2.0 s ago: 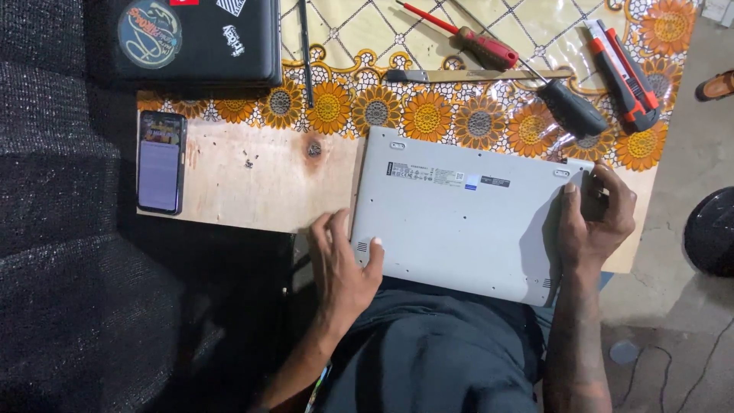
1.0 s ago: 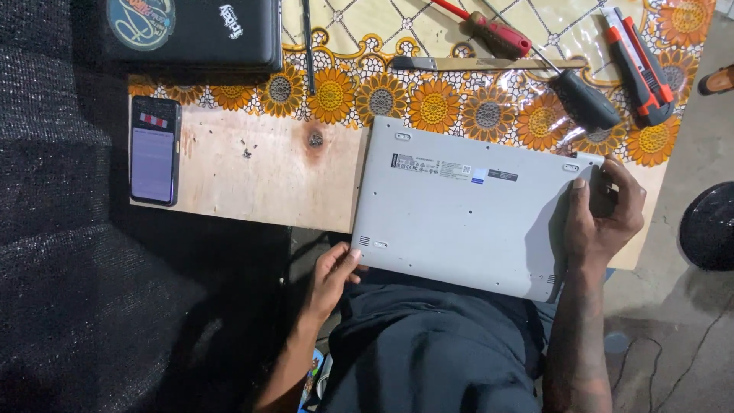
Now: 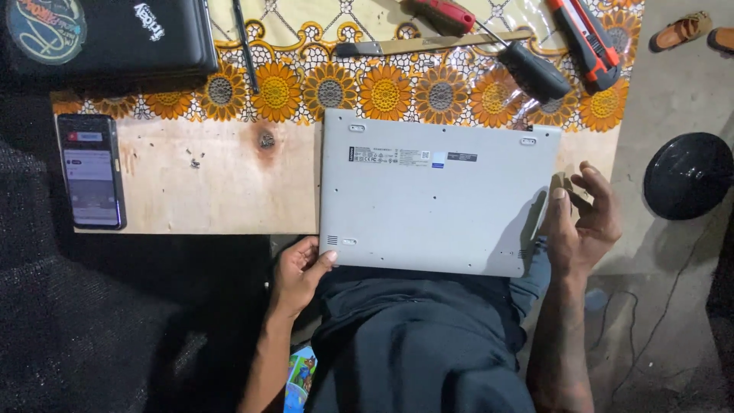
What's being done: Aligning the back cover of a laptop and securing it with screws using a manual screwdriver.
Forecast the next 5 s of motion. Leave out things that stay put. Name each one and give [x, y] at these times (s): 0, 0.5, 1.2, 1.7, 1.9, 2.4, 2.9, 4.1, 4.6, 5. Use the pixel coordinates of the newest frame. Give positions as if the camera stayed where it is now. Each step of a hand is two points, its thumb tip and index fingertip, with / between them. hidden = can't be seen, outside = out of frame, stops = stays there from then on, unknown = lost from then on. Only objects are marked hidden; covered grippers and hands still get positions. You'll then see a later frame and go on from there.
light gray laptop: [435, 196] [435, 196] [434, 182] stops
red screwdriver with brown grip: [424, 5] [424, 5] [424, 5] [424, 5] [424, 5] [424, 5] [424, 5] [424, 5] outside outside
left hand: [335, 255]/[335, 247] [335, 255]/[338, 247] [338, 252]/[342, 242] [338, 251]/[340, 239] [337, 251]/[340, 241] [339, 251]/[343, 239] [339, 248]/[344, 236] [324, 205]/[327, 202] [321, 206]/[324, 204] [268, 171]/[267, 164]
right hand: [562, 191]/[585, 171] [542, 189]/[560, 166] [543, 169]/[564, 145] [541, 172]/[564, 150] [538, 169]/[562, 147] [541, 167]/[560, 145] [542, 165]/[561, 144] [501, 92]/[506, 65] [447, 28]/[458, 1] [494, 36]/[510, 18]

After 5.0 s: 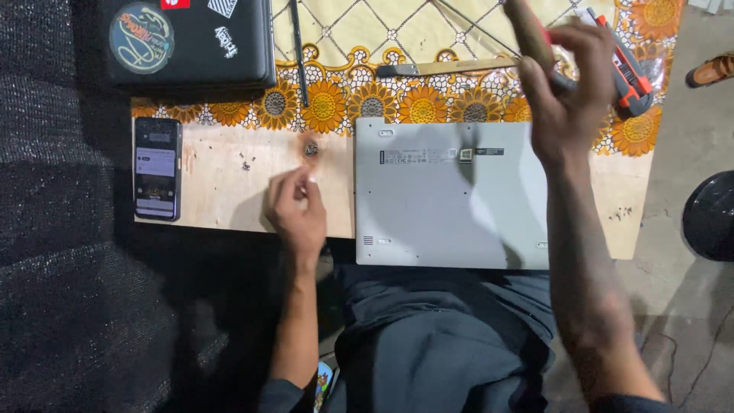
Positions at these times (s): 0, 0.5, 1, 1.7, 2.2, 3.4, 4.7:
red screwdriver with brown grip: [523, 16] [585, 193] [588, 217] [609, 229] [572, 226] [563, 221] [613, 216]
tiny dark screw: hidden hidden hidden [467, 193] [457, 202] [461, 203] [517, 191]
left hand: [310, 177]/[310, 170] [312, 149]/[316, 137] [321, 144]/[324, 138] [454, 199]/[458, 199] [452, 201]/[456, 201] [456, 206]/[459, 202] [440, 225]/[439, 211]
right hand: [529, 61]/[544, 45] [580, 245]/[598, 228] [592, 267]/[608, 246] [604, 268]/[662, 256] [572, 267]/[620, 260] [568, 265]/[616, 254] [650, 254]/[723, 251]

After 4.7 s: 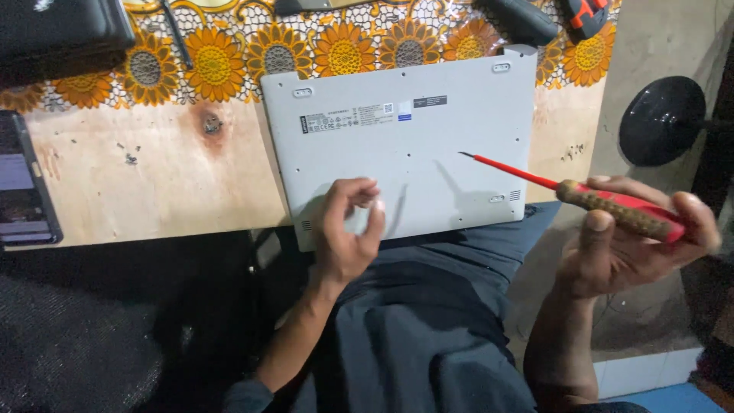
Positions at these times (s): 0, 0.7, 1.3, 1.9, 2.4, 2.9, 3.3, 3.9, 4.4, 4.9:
red screwdriver with brown grip: [571, 193] [622, 186] [612, 176] [602, 173] [600, 163] [601, 164] [599, 158] [594, 155] [589, 159] [589, 149]
tiny dark screw: [461, 153] [536, 138] [537, 134] stops
left hand: [381, 203]/[378, 186] [419, 210]/[475, 186] [413, 208]/[475, 185] [429, 204]/[476, 186] [416, 210]/[474, 185] [413, 213]/[474, 187] [412, 217]/[474, 186] [415, 218]/[476, 187] [420, 220]/[477, 186] [422, 210]/[477, 186]
right hand: [605, 213]/[680, 203] [642, 205]/[722, 207] [622, 193]/[695, 195] [605, 196]/[683, 192] [609, 201]/[678, 196] [641, 207]/[676, 210] [668, 216]/[682, 194] [629, 182]/[668, 185] [617, 195]/[654, 208] [626, 179]/[661, 187]

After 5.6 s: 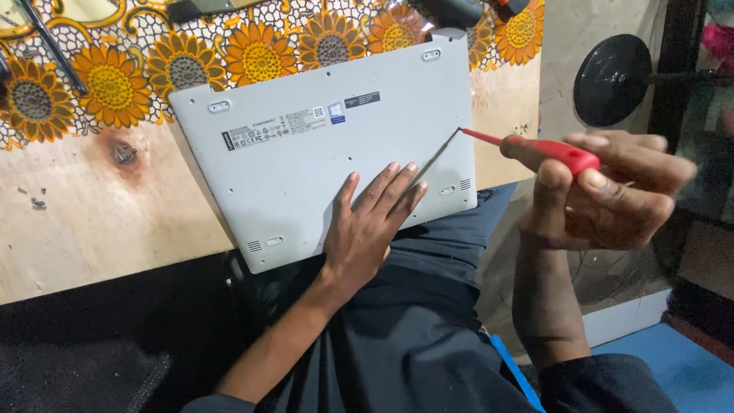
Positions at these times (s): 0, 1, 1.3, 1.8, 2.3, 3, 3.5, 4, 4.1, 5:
red screwdriver with brown grip: [515, 147] [497, 148] [498, 149] [510, 138] [507, 144] [509, 147] [508, 145] [511, 147] [509, 139] [520, 142]
left hand: [371, 215]/[425, 180] [377, 203]/[424, 181] [381, 204]/[425, 181] [379, 205]/[424, 181] [375, 204]/[425, 180] [376, 207]/[424, 180] [381, 203]/[424, 181] [376, 212]/[424, 181] [386, 201]/[423, 182] [386, 204]/[422, 179]
right hand: [556, 166]/[593, 177] [513, 161]/[550, 180] [518, 166]/[556, 178] [537, 156]/[580, 166] [539, 163]/[572, 169] [535, 160]/[582, 170] [551, 173]/[584, 165] [553, 158]/[583, 181] [554, 154]/[595, 153] [579, 146]/[553, 142]

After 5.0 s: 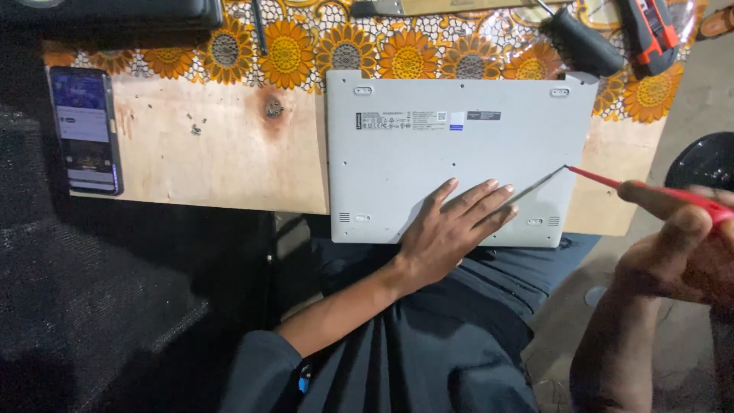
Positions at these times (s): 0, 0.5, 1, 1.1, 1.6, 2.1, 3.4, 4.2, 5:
red screwdriver with brown grip: [633, 192] [632, 188] [644, 184] [647, 188] [649, 192] [652, 193] [655, 190] [688, 161] [684, 162]
tiny dark screw: [565, 166] [565, 165] [573, 165] [578, 166] [590, 166] [591, 167] [581, 170] hidden hidden
left hand: [467, 220]/[515, 204] [463, 221]/[516, 205] [462, 219]/[517, 207] [460, 222]/[516, 207] [454, 225]/[518, 206] [454, 226]/[517, 208] [467, 242]/[518, 211] [121, 206]/[124, 204] [90, 178]/[98, 159]
right hand: [704, 207]/[668, 201] [694, 189]/[699, 208] [710, 220]/outside [709, 211]/outside [690, 197]/outside [699, 222]/outside [647, 176]/outside [614, 145]/[623, 150] [612, 147]/[624, 150]

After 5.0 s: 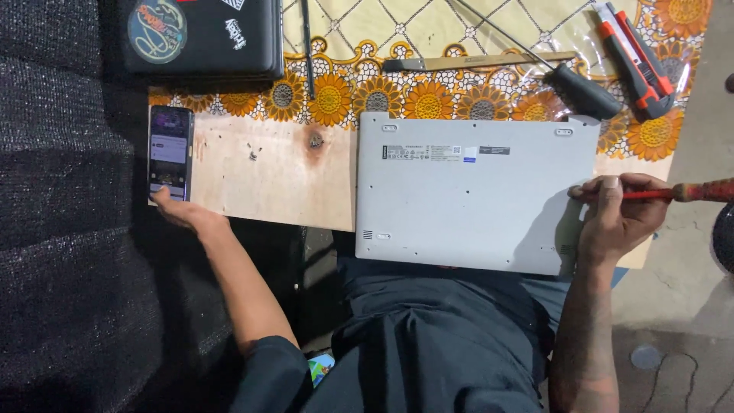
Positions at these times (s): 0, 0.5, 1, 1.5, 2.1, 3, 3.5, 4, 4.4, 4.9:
red screwdriver with brown grip: [682, 192] [685, 190] [683, 195] [662, 204] [616, 222] [616, 221] [598, 223] stops
left hand: [163, 189]/[170, 176] [221, 193]/[212, 186] [329, 162]/[336, 153] [320, 165]/[325, 155] [310, 165]/[318, 155] [312, 161]/[320, 153] [297, 152]/[307, 140] [297, 154]/[309, 141] [262, 157]/[269, 143] [266, 166]/[272, 155]
right hand: [614, 177]/[624, 181] [614, 176]/[625, 181] [620, 186]/[622, 180] [605, 191]/[602, 184] [562, 206]/[563, 196] [562, 208]/[567, 207] [544, 210]/[548, 209] stops

